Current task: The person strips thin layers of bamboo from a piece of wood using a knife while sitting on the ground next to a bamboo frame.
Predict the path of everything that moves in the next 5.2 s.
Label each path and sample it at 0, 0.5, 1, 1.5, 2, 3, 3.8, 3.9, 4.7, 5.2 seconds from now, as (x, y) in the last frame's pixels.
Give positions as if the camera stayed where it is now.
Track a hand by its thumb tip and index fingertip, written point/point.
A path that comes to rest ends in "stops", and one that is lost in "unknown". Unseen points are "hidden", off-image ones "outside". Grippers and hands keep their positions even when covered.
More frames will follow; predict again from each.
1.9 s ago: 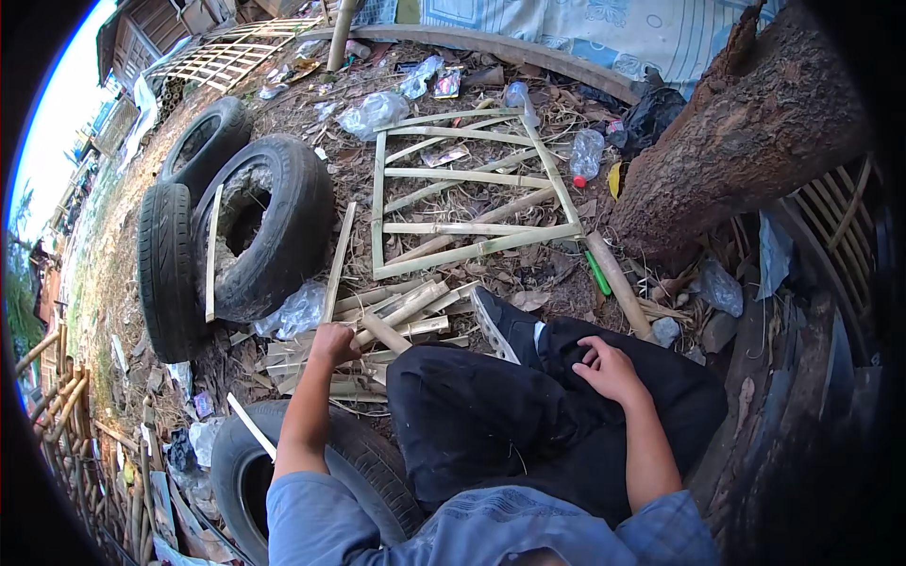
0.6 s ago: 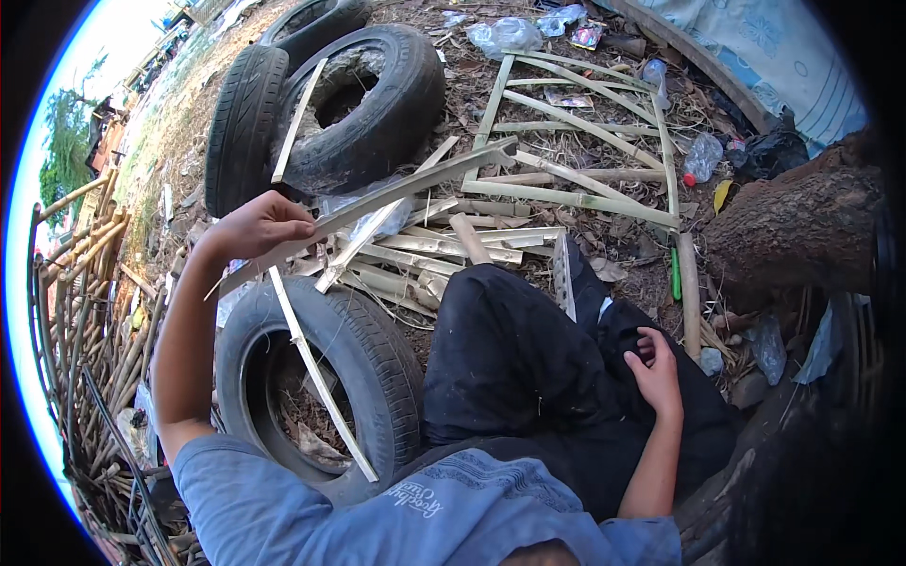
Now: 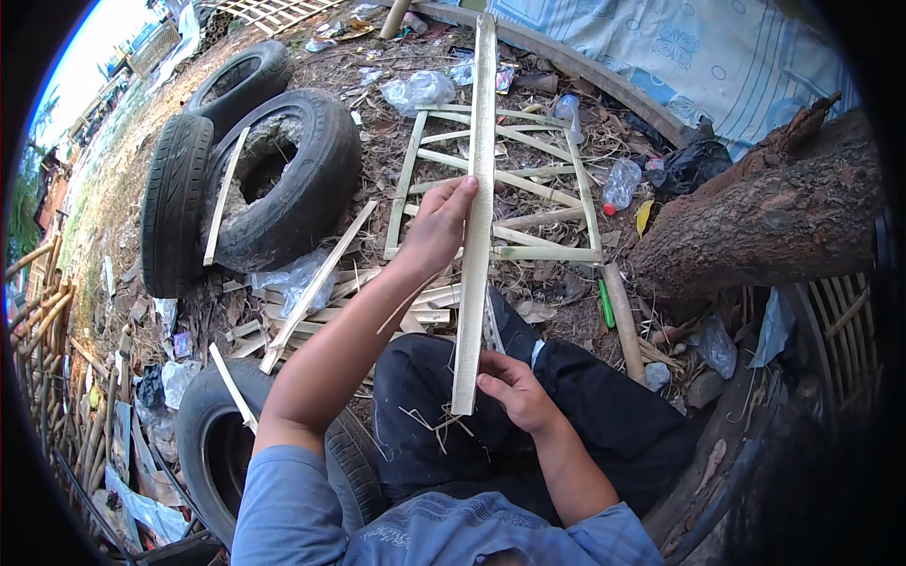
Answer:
long flat bamboo strip: (480, 209) (525, 195) (509, 200) (505, 188) (506, 182) (513, 184) (508, 186) (512, 185) (502, 185) (499, 183)
left hand: (474, 180)/(498, 192) (408, 217)/(411, 218) (401, 377)/(379, 346) (406, 369)/(390, 345) (404, 369)/(391, 347) unknown
right hand: (476, 380)/(461, 353) (507, 269)/(504, 267) (502, 268)/(499, 266) (499, 252)/(499, 252) (507, 245)/(505, 247) (509, 243)/(510, 246) (504, 242)/(507, 248) (509, 240)/(517, 242) (502, 262)/(512, 253) (497, 262)/(507, 249)

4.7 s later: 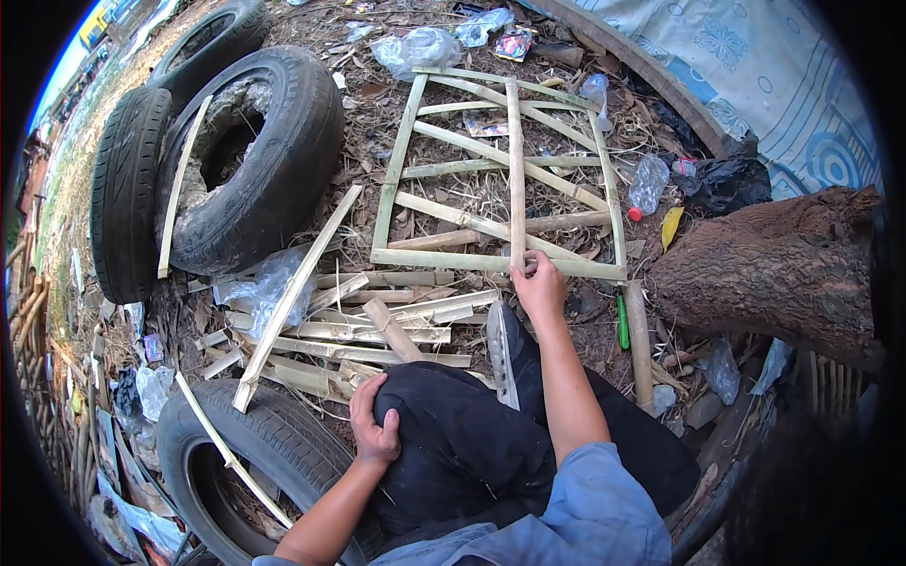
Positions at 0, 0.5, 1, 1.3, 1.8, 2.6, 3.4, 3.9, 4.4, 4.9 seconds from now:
long flat bamboo strip: (517, 171) (515, 168) (518, 167) (529, 166) (522, 172) (516, 171) (520, 171) (519, 171) (488, 164) (478, 164)
right hand: (515, 270)/(527, 258) (509, 269)/(521, 252) (511, 272)/(526, 253) (538, 269)/(546, 251) (525, 277)/(542, 253) (506, 274)/(514, 269) (502, 261)/(495, 273) (504, 259)/(500, 270) (486, 252)/(483, 263) (463, 250)/(459, 266)

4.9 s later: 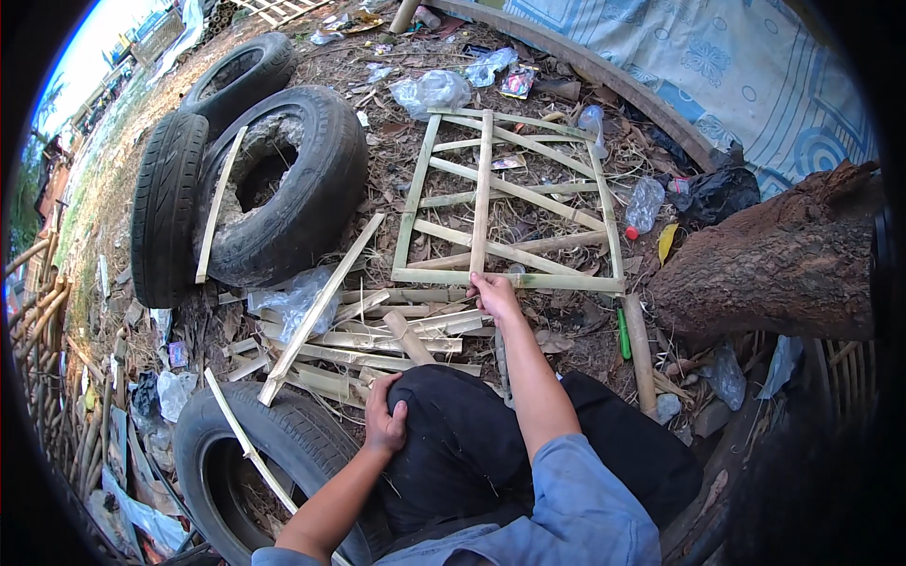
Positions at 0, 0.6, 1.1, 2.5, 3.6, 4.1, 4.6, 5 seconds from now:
right hand: (472, 271)/(468, 285) (471, 277)/(471, 295) (474, 276)/(475, 299) (503, 372)/(499, 377) (509, 372)/(500, 371) (468, 291)/(461, 300) (476, 277)/(467, 288) (470, 280)/(462, 293)

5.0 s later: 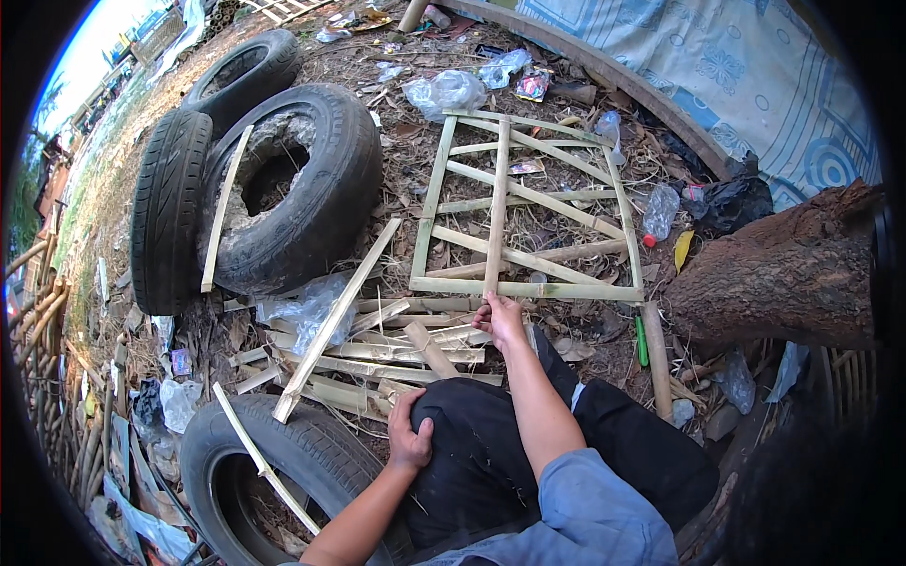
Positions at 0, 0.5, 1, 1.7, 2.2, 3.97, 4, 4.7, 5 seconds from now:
long flat bamboo strip: (498, 204) (493, 202) (490, 202) (490, 202) (490, 202) (488, 203) (488, 204) (518, 270) (469, 346)
left hand: (433, 420)/(420, 392) (434, 419)/(423, 392) (433, 420)/(421, 392) (428, 417)/(417, 391) (426, 412)/(415, 386) (435, 421)/(421, 394) (435, 421)/(421, 394) (439, 414)/(424, 389) (459, 421)/(444, 394)
right hand: (490, 288)/(482, 302) (489, 284)/(484, 301) (484, 289)/(491, 308) (457, 365)/(467, 359) outside (486, 273)/(485, 282) (486, 274)/(484, 283) (533, 402)/(529, 403) (525, 474)/(517, 472)

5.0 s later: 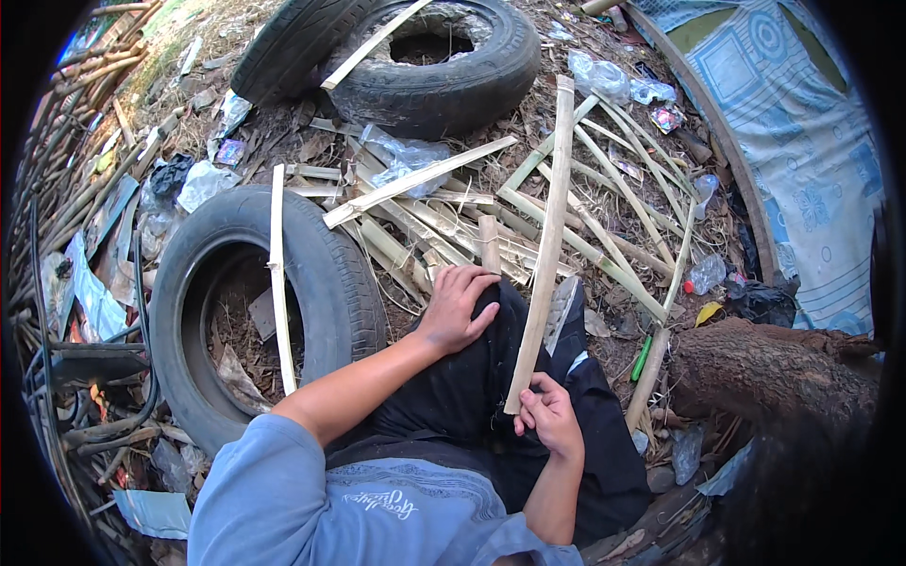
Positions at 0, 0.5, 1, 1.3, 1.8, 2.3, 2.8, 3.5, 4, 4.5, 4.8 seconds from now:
long flat bamboo strip: (551, 243) (540, 253) (498, 217) (508, 238) (500, 270) (487, 295) (481, 245) (521, 240) (537, 212) (547, 212) (563, 220)
left hand: (494, 310)/(493, 281) (527, 358)/(531, 358) (497, 306)/(501, 313) (498, 306)/(501, 314) (506, 305)/(512, 311) (509, 312)/(516, 311) (483, 283)/(501, 293) (504, 313)/(510, 325) (508, 315)/(510, 326) (521, 325)/(522, 332) (535, 342)/(538, 348)
right hand: (521, 391)/(514, 386) (498, 409)/(491, 403) (493, 562)/(486, 524) outside outside outside outside/(442, 559) (523, 422)/(530, 378) (520, 386)/(535, 347) (509, 405)/(529, 369) (501, 424)/(531, 389)

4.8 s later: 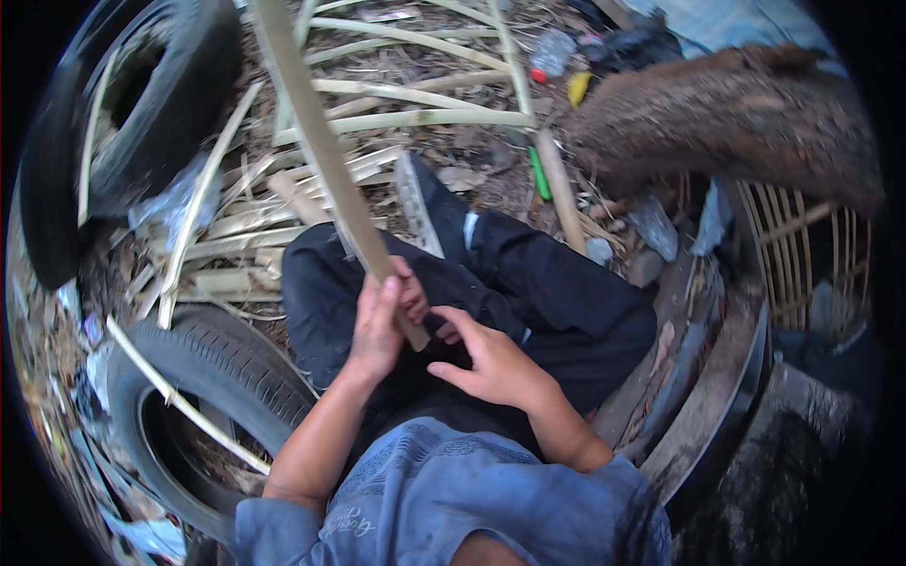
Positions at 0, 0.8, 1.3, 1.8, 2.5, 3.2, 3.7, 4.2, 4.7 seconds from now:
long flat bamboo strip: (314, 134) (239, 171) (363, 181) (459, 193) (388, 232) (363, 230) (362, 231) (373, 229) (367, 207)
knife with green handle: (537, 160) (531, 163) (532, 163) (540, 175) (397, 253) (364, 274) (363, 269) (443, 180) (417, 191)
left hand: (393, 275)/(407, 272) (310, 298)/(318, 304) (345, 339)/(336, 349) (382, 349)/(359, 347) (350, 340)/(349, 349) (341, 324)/(349, 350) stops
right hand: (434, 370)/(438, 311) (533, 191)/(536, 184) (533, 182)/(543, 182) (546, 194)/(557, 196) (433, 289)/(447, 292) (389, 286)/(420, 275) (391, 276)/(427, 254) (459, 201)/(496, 188) (435, 222)/(466, 218)

